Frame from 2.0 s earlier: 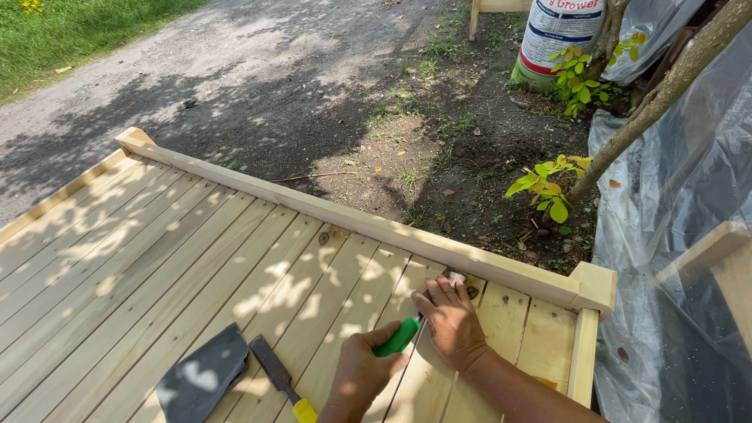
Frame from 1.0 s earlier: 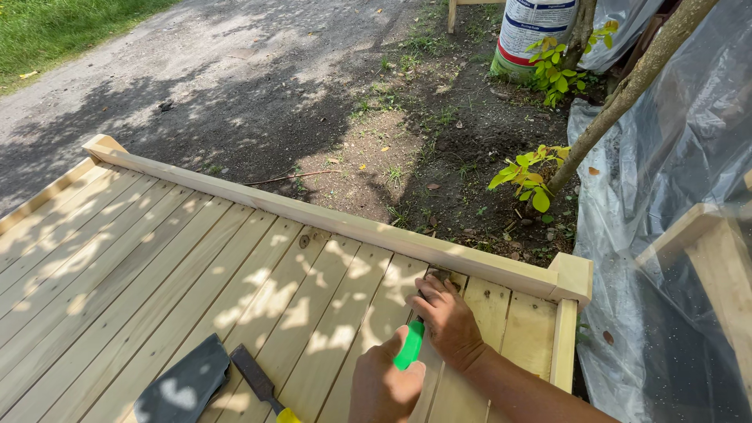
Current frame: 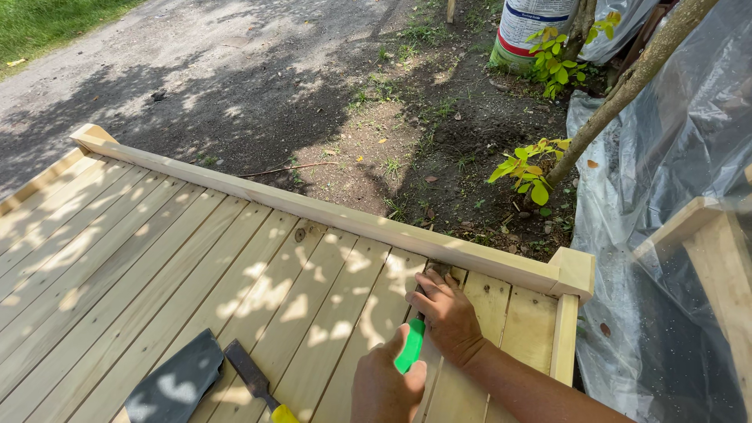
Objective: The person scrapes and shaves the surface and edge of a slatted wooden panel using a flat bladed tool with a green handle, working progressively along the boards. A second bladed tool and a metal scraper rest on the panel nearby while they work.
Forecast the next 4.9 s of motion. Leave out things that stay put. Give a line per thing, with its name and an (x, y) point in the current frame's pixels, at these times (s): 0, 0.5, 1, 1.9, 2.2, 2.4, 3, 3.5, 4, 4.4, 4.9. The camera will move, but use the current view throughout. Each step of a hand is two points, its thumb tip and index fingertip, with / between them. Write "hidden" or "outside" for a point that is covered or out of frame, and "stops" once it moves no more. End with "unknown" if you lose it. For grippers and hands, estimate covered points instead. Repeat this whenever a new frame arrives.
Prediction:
left hand: (418, 362)/(402, 324) (418, 369)/(407, 329) (418, 372)/(416, 333) (419, 365)/(417, 337) (423, 359)/(417, 334) (417, 352)/(413, 341) (426, 360)/(425, 346) (423, 367)/(421, 352) (426, 368)/(421, 334) (418, 372)/(410, 337) (414, 369)/(412, 340)

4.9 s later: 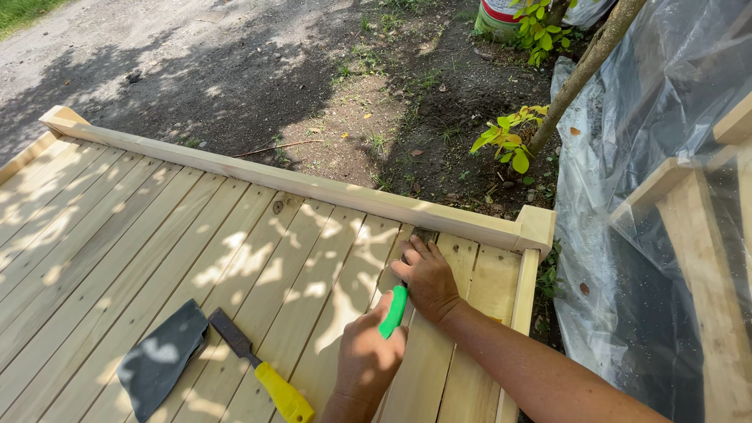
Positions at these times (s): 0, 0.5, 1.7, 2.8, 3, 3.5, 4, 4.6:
green-handled flat scraper: (402, 288) (397, 286) (420, 296) (428, 293) (431, 293) stops
left hand: (395, 330)/(392, 304) (393, 320)/(391, 321) (419, 340)/(406, 301) (430, 338)/(414, 299) (433, 338)/(419, 298) stops
right hand: (401, 275)/(397, 266) (399, 273)/(394, 265) (422, 283)/(416, 274) (426, 279)/(418, 270) (432, 281)/(422, 271) stops

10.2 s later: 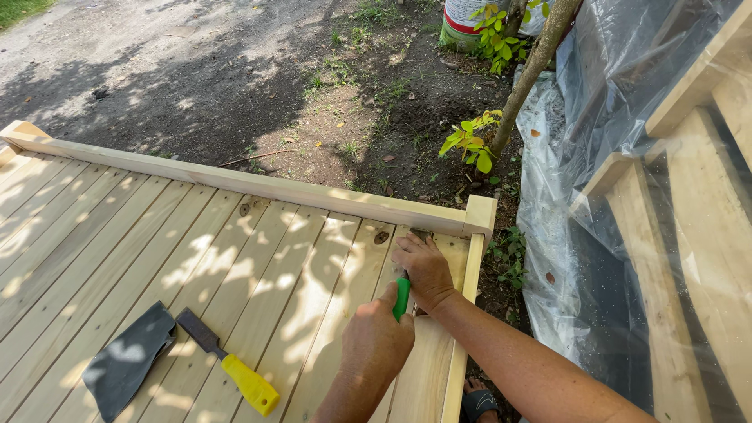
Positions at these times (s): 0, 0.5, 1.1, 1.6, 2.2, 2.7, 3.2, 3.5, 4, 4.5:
green-handled flat scraper: (405, 278) (406, 282) (402, 285) (407, 286) (414, 289) (416, 291) (421, 294) (424, 291) (434, 290) (431, 290)
left hand: (404, 317)/(396, 285) (407, 320)/(394, 284) (401, 326)/(390, 288) (406, 328)/(392, 291) (410, 329)/(402, 293) (415, 331)/(404, 292) (423, 333)/(409, 297) (427, 336)/(414, 299) (439, 331)/(420, 295) (437, 336)/(418, 296)
right hand: (402, 265)/(395, 256) (405, 268)/(397, 259) (402, 271)/(396, 261) (406, 272)/(401, 262) (414, 285)/(412, 268) (420, 276)/(414, 261) (424, 271)/(416, 251) (429, 278)/(421, 251) (433, 279)/(422, 258) (427, 277)/(418, 257)

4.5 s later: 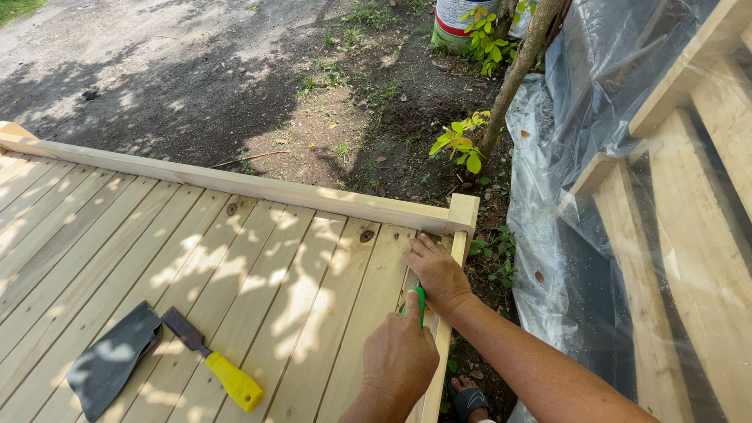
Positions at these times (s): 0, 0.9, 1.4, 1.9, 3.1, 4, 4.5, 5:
green-handled flat scraper: (418, 288) (419, 287) (404, 285) (346, 274) (336, 268) (337, 269) (382, 252) (405, 241)
left hand: (423, 332)/(405, 294) (424, 329)/(409, 292) (408, 326)/(392, 290) (356, 308)/(337, 277) (344, 302)/(323, 275) (359, 308)/(329, 280) (373, 286)/(371, 290) (353, 263)/(324, 241)
right hand: (415, 275)/(406, 255) (417, 277)/(406, 260) (402, 271)/(389, 257) (345, 259)/(331, 242) (336, 250)/(319, 229) (340, 250)/(322, 232) (373, 262)/(367, 229) (392, 244)/(389, 227)

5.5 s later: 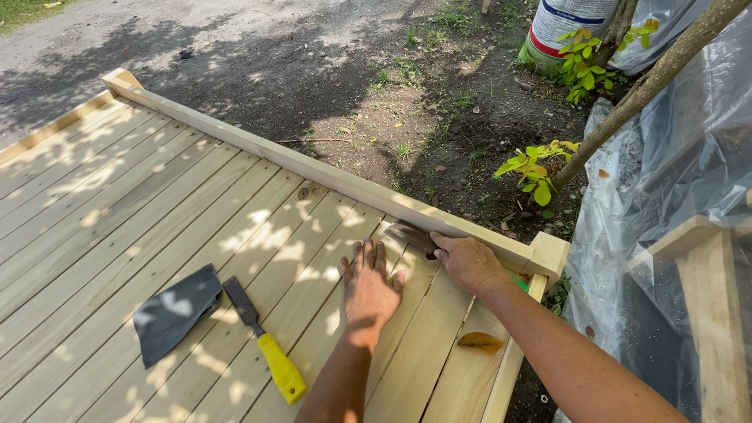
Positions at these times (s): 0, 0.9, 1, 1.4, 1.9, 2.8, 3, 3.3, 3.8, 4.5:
green-handled flat scraper: (454, 253) (447, 250) (443, 250) (446, 248) (449, 248) (445, 247) (444, 247) (445, 246) (439, 243) (435, 243)
right hand: (435, 252)/(433, 234) (431, 250)/(429, 232) (426, 248)/(424, 230) (429, 248)/(427, 230) (431, 248)/(429, 230) (430, 246)/(425, 231) (427, 244)/(424, 229) (427, 244)/(423, 229) (421, 242)/(417, 226) (421, 242)/(417, 225)

